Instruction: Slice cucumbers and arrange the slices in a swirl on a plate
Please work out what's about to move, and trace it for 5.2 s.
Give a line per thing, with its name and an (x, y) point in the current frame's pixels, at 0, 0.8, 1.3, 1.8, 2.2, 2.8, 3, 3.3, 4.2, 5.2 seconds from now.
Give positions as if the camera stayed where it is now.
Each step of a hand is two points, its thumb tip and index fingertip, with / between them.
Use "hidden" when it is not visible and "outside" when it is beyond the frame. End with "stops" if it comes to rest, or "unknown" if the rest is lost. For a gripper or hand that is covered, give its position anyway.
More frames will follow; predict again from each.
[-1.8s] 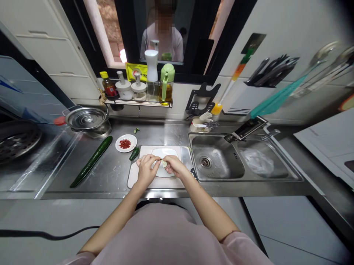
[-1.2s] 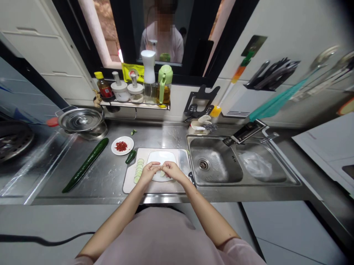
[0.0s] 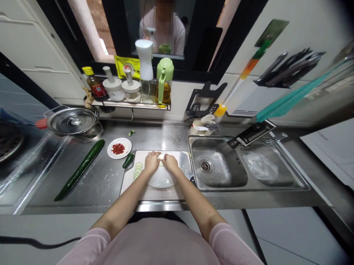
thin cucumber slice: hidden hidden hidden hidden hidden (135, 187) (135, 186) (136, 186) (156, 158) (159, 153)
left hand: (159, 158)/(161, 153) (159, 158)/(161, 154) (160, 158)/(161, 154) (159, 158)/(161, 152) (147, 158)/(146, 153) (135, 186)/(130, 185) (135, 187)/(132, 186) (135, 186)/(134, 184) (151, 157)/(150, 152) (158, 152)/(156, 145)
right hand: (163, 159)/(164, 159) (162, 161)/(163, 160) (162, 163)/(162, 162) (162, 163)/(163, 161) (170, 164)/(170, 161) (177, 173)/(175, 170) (176, 173)/(174, 170) (177, 172)/(174, 170) (159, 156)/(159, 159) (164, 155)/(162, 156)

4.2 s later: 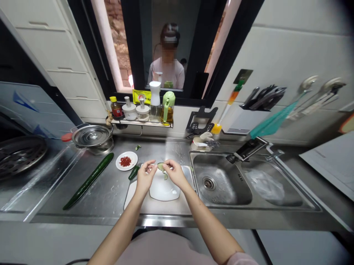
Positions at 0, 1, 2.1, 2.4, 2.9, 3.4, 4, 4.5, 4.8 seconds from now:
thin cucumber slice: (160, 166) (163, 161) (163, 161) (163, 162) (162, 167) (163, 172) stops
left hand: (157, 164)/(155, 162) (163, 159)/(161, 155) (163, 161)/(160, 153) (163, 161)/(160, 153) (162, 167)/(160, 158) (161, 174)/(161, 172) stops
right hand: (163, 164)/(163, 167) (168, 162)/(166, 163) (166, 164)/(167, 168) (166, 163)/(166, 169) (165, 166)/(168, 169) (166, 171)/(167, 171) (167, 171)/(167, 170) (168, 170)/(169, 169) (169, 170)/(171, 170)

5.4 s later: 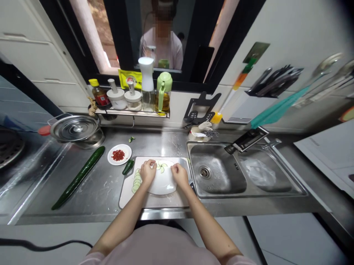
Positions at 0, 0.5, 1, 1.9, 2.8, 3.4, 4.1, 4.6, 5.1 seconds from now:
thin cucumber slice: hidden hidden (134, 190) (134, 190) (158, 165) (161, 162) (163, 168) (163, 170) (164, 176)
left hand: (154, 165)/(155, 163) (140, 190)/(140, 186) (131, 193)/(129, 190) (133, 191)/(132, 190) (158, 166)/(155, 158) (161, 164)/(160, 162) (161, 168)/(161, 166) (160, 169)/(161, 166) (162, 174)/(165, 172)
right hand: (172, 166)/(172, 170) (175, 177)/(175, 180) (173, 178)/(173, 180) (174, 180)/(173, 182) (160, 166)/(161, 167) (163, 163)/(164, 165) (165, 165)/(165, 169) (164, 167)/(165, 170) (166, 174)/(165, 176)

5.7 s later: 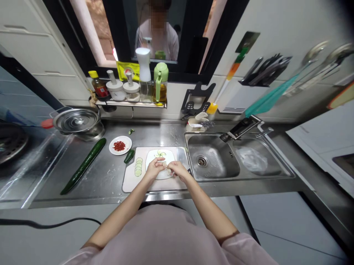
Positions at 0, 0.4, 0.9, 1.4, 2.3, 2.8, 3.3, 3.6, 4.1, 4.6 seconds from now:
left hand: (167, 166)/(164, 159) (168, 165)/(167, 160) (167, 160)/(170, 157) (169, 160)/(169, 160) (169, 161)/(169, 160) (169, 161)/(169, 160) (159, 160)/(160, 159) (144, 172)/(145, 168) (137, 174)/(135, 173) (138, 173)/(139, 172)
right hand: (168, 167)/(168, 169) (170, 168)/(170, 170) (171, 164)/(172, 164) (172, 166)/(172, 166) (172, 167)/(172, 165) (172, 166)/(172, 163) (182, 164)/(182, 161) (183, 164)/(182, 162) (176, 163)/(175, 160) (175, 164)/(174, 161)

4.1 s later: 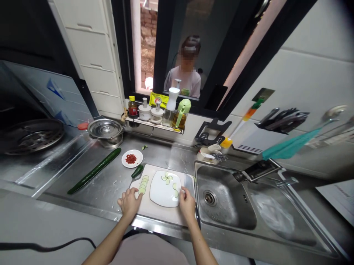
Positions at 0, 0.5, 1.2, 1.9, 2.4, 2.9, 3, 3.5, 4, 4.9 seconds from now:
thin cucumber slice: (142, 191) (142, 191) (164, 174) (166, 178) (167, 180) (164, 180) (166, 180) (167, 179) (171, 184) (174, 187)
left hand: (139, 193)/(137, 192) (141, 191)/(142, 191) (162, 172)/(161, 167) (163, 177)/(163, 175) (164, 177)/(165, 177) (161, 177)/(162, 175) (162, 176)/(165, 178) (166, 179)/(166, 172) (169, 184)/(166, 181) (170, 189)/(170, 188)
right hand: (182, 191)/(181, 188) (181, 192)/(179, 189) (165, 173)/(165, 176) (166, 175)/(166, 178) (168, 177)/(167, 180) (166, 175)/(167, 181) (166, 175)/(167, 181) (167, 180)/(169, 186) (173, 182)/(175, 185) (177, 187)/(178, 186)

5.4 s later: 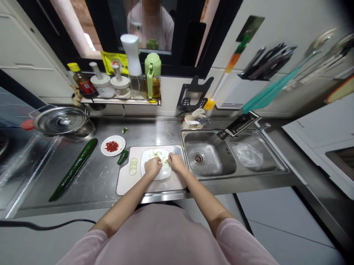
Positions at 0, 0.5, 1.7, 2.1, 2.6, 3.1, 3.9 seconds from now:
thin cucumber slice: (132, 172) (132, 172) (132, 172) (132, 172) (132, 172) (132, 172) (141, 167)
left hand: (160, 163)/(161, 162) (163, 161)/(162, 162) (164, 161)/(163, 161) (153, 159)/(152, 157) (133, 174)/(132, 171) (130, 174)/(127, 172) (138, 167)/(136, 165)
right hand: (168, 160)/(169, 158) (172, 159)/(173, 159) (169, 165)/(170, 165) (175, 161)/(175, 163) (174, 166)/(173, 169) (171, 171)/(170, 173) (157, 167)/(157, 166)

